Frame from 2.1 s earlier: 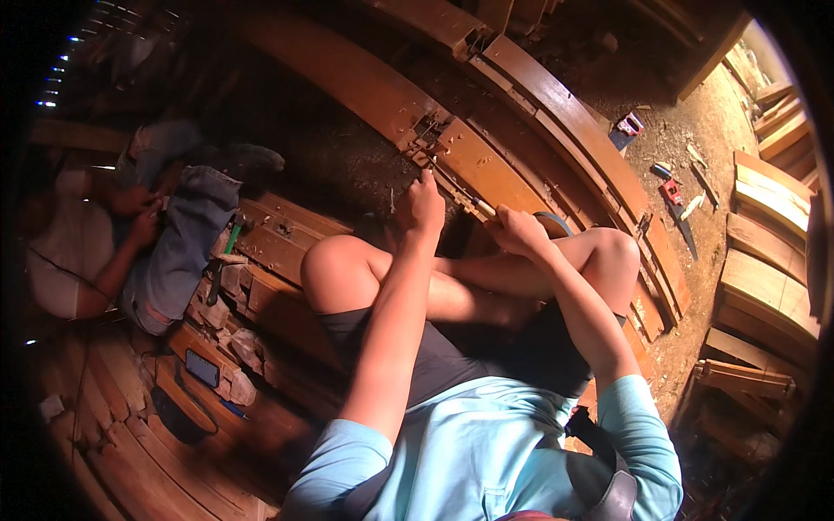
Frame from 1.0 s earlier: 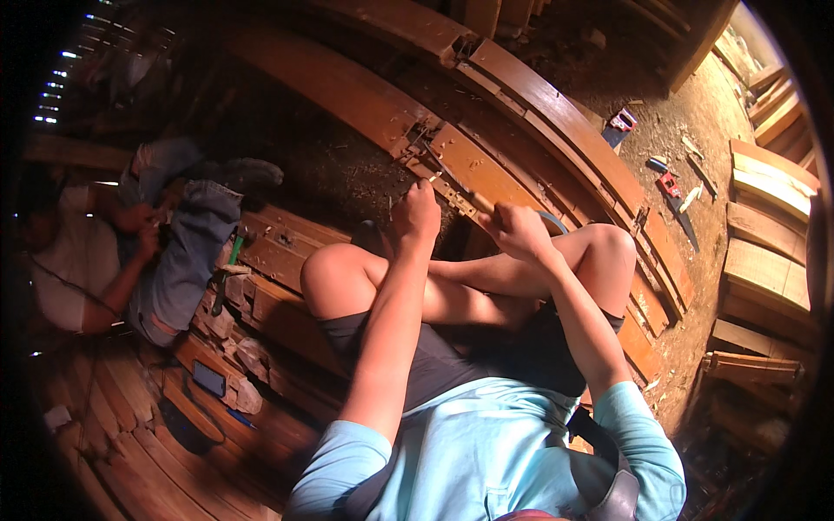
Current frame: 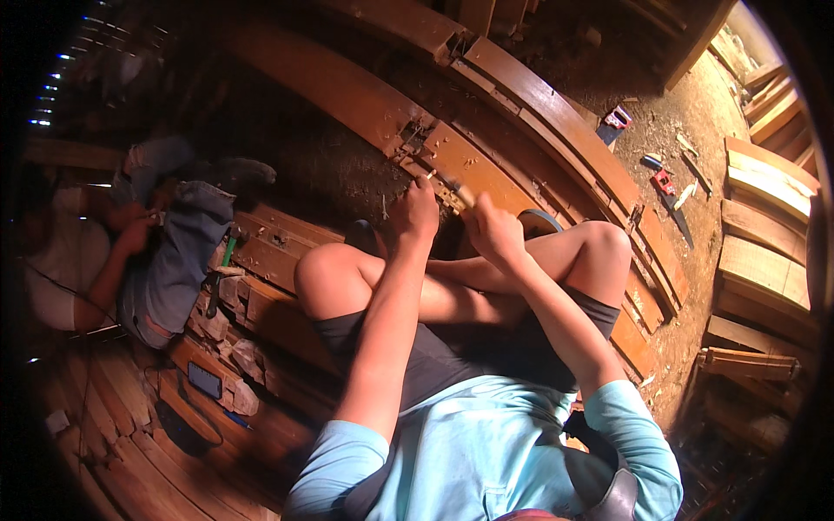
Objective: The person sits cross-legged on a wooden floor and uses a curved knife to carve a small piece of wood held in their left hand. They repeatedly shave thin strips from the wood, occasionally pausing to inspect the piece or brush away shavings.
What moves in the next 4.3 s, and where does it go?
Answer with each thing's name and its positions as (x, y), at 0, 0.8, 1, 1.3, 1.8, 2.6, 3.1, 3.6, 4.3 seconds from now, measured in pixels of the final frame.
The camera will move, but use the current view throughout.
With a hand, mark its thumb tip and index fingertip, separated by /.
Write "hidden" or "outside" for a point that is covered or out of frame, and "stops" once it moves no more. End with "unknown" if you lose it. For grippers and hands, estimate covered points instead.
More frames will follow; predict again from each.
curved knife with wooden handle: (450, 184) (457, 195) (454, 193) (461, 183) (446, 183) (463, 140) (451, 192) (452, 197) (465, 184)
right hand: (472, 214)/(481, 208) (472, 222)/(487, 220) (469, 218)/(484, 227) (464, 201)/(478, 188) (463, 214)/(482, 222) (475, 192)/(488, 192) (467, 218)/(481, 226) (470, 228)/(484, 222) (476, 213)/(483, 205)

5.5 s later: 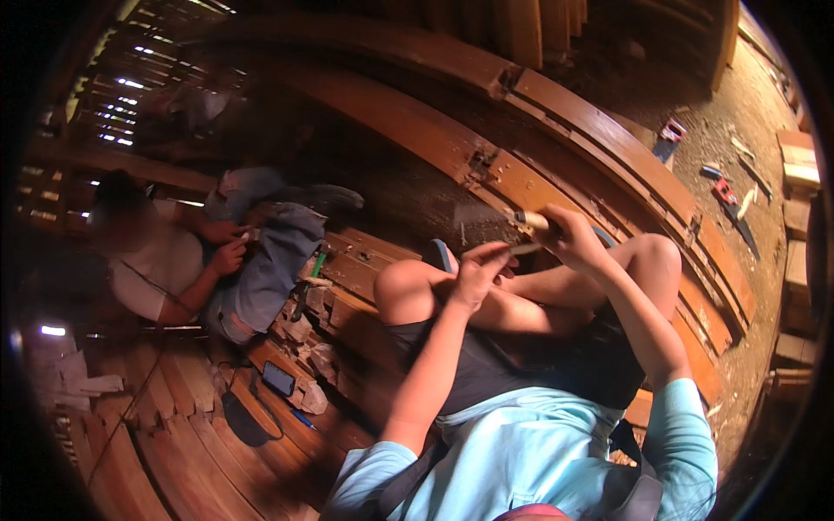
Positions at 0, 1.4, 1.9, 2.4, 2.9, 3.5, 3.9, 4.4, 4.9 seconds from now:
curved knife with wooden handle: (508, 216) (521, 220) (518, 212) (526, 212) (535, 205) (537, 207) (533, 213) (510, 225) (498, 227)
small pale wooden stick: (521, 250) (519, 239) (521, 240) (521, 239) (522, 236) (530, 245) (532, 245) (502, 233) (466, 220)
left hand: (506, 252)/(510, 244) (521, 236)/(524, 241) (520, 236)/(521, 242) (523, 235)/(521, 244) (521, 233)/(522, 241) (532, 249)/(528, 250) (535, 243)/(535, 250) (488, 224)/(494, 232) (467, 228)/(472, 233)
right hand: (538, 235)/(540, 224) (538, 246)/(548, 242) (535, 244)/(542, 242) (538, 241)/(537, 239) (543, 232)/(541, 233) (549, 234)/(551, 234) (545, 241)/(546, 237) (534, 247)/(539, 236) (529, 251)/(532, 232)

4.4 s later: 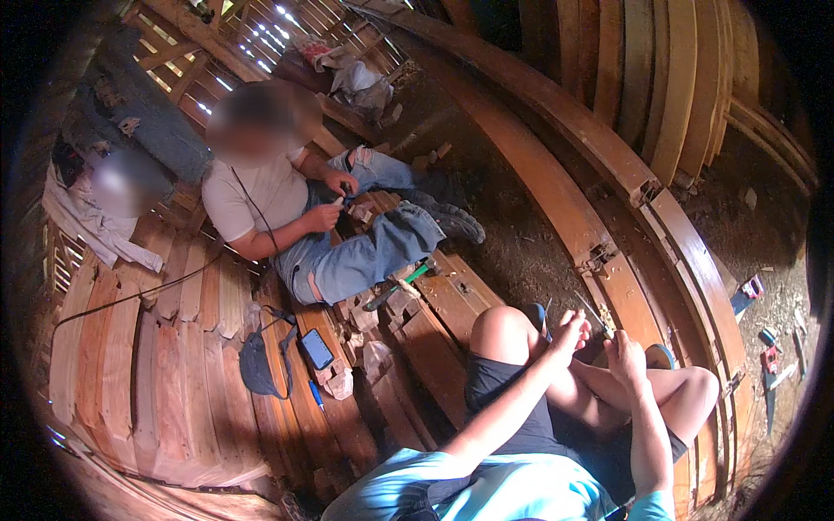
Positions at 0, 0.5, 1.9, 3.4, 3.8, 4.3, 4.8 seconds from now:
curved knife with wooden handle: (598, 319) (589, 316) (597, 320) (605, 328) (603, 331) (620, 329) (604, 332)
small pale wooden stick: (589, 323) (568, 299) (582, 306) (596, 324) (593, 330) (584, 317) (581, 327)
left hand: (582, 310)/(583, 319) (566, 306)/(568, 312) (580, 313)/(580, 321) (596, 323)/(595, 331) (594, 330)/(592, 337) (582, 323)/(587, 325) (580, 324)/(579, 332)
right hand: (609, 345)/(616, 338) (604, 347)/(614, 332) (607, 345)/(611, 325) (612, 340)/(617, 339) (610, 348)/(617, 348) (618, 355)/(636, 327) (604, 350)/(611, 330)

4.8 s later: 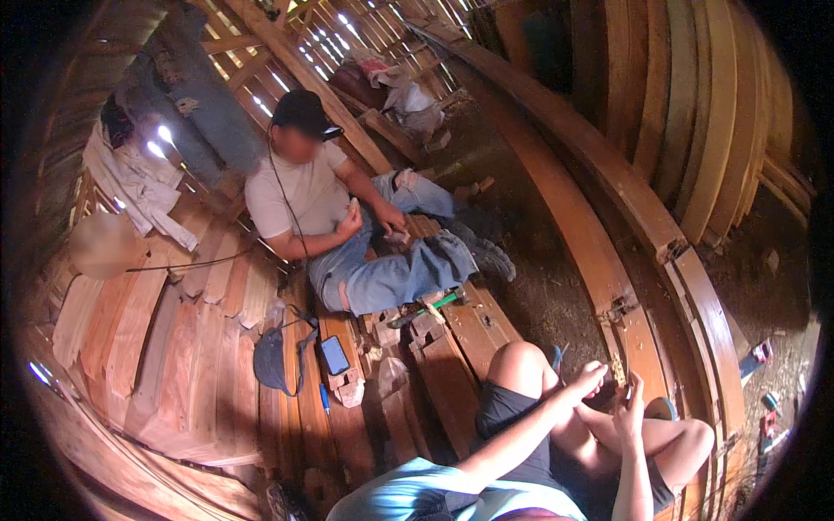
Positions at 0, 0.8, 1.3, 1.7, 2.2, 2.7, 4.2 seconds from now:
small pale wooden stick: (603, 370) (601, 349) (608, 354) (607, 361) stops
left hand: (603, 367)/(601, 374) (596, 358)/(601, 354) (603, 359)/(604, 365) (603, 367)/(599, 377) (606, 374)/(607, 376) (601, 367)/(597, 376) (598, 375)/(599, 379)
right hand: (622, 393)/(632, 375) (619, 402)/(621, 385) (628, 399)/(633, 384) (618, 403)/(622, 386) (614, 399)/(619, 384) (611, 400)/(615, 384) (633, 397)/(637, 380)

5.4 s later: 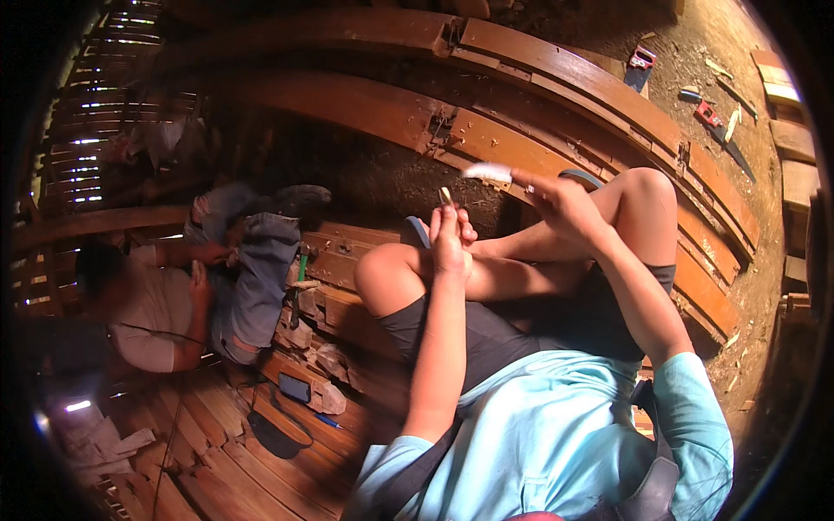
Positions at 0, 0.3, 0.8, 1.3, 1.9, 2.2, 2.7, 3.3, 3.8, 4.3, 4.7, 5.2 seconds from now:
curved knife with wooden handle: (500, 175) (487, 191) (494, 184) (480, 183) (477, 174) (477, 183) (488, 195) (493, 209) (487, 200) (501, 204) (492, 200) (482, 198)
small pale wooden stick: (446, 198) (453, 194) (461, 192) (452, 180) (450, 175) (451, 182) (468, 184) (472, 191) (472, 184) (480, 187) (466, 190) (464, 187)
left hand: (447, 205)/(456, 206) (454, 203)/(461, 205) (460, 198)/(470, 202) (453, 188)/(458, 183) (455, 185)/(455, 179) (458, 194)/(458, 186) (476, 206)/(469, 187) (484, 199)/(478, 192) (485, 190)/(483, 184) (485, 195)/(485, 192) stops
right hand: (533, 197)/(517, 174) (517, 209)/(503, 193) (526, 195)/(512, 179) (511, 197)/(493, 179) (507, 187)/(488, 170) (510, 190)/(487, 171) (517, 208)/(499, 185) (523, 220)/(505, 202) (516, 216)/(503, 195) (513, 222)/(508, 194) (511, 227)/(501, 190) (516, 216)/(502, 190)

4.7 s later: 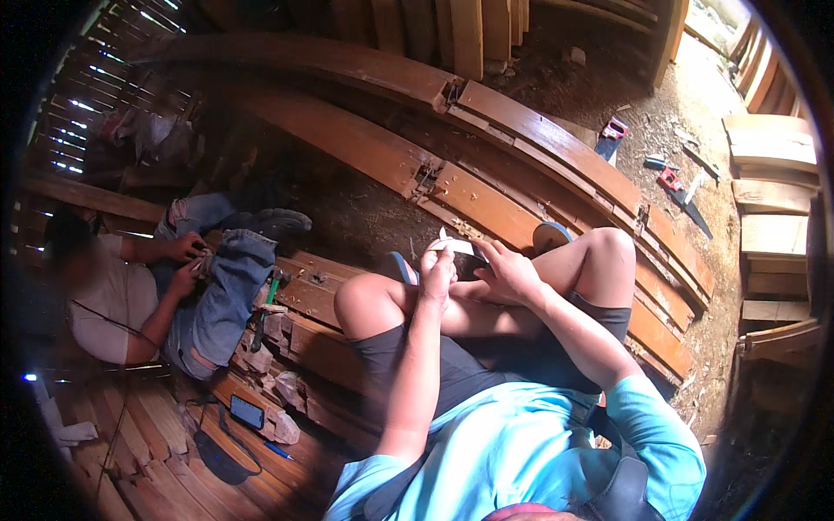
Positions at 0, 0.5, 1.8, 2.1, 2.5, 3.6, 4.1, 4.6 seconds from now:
small pale wooden stick: (442, 236) (441, 233) (455, 236) (460, 234) (457, 235) (444, 237) stops
left hand: (453, 247)/(457, 243) (454, 243)/(458, 242) (466, 246)/(462, 244) (468, 248)/(464, 247) (456, 250)/(459, 256) (446, 250)/(441, 249) (446, 249)/(443, 245) (449, 248)/(448, 244)
right hand: (480, 273)/(475, 239) (485, 263)/(475, 239) (489, 258)/(480, 243) (491, 259)/(484, 246) (483, 261)/(475, 259) (484, 264)/(477, 248) stops

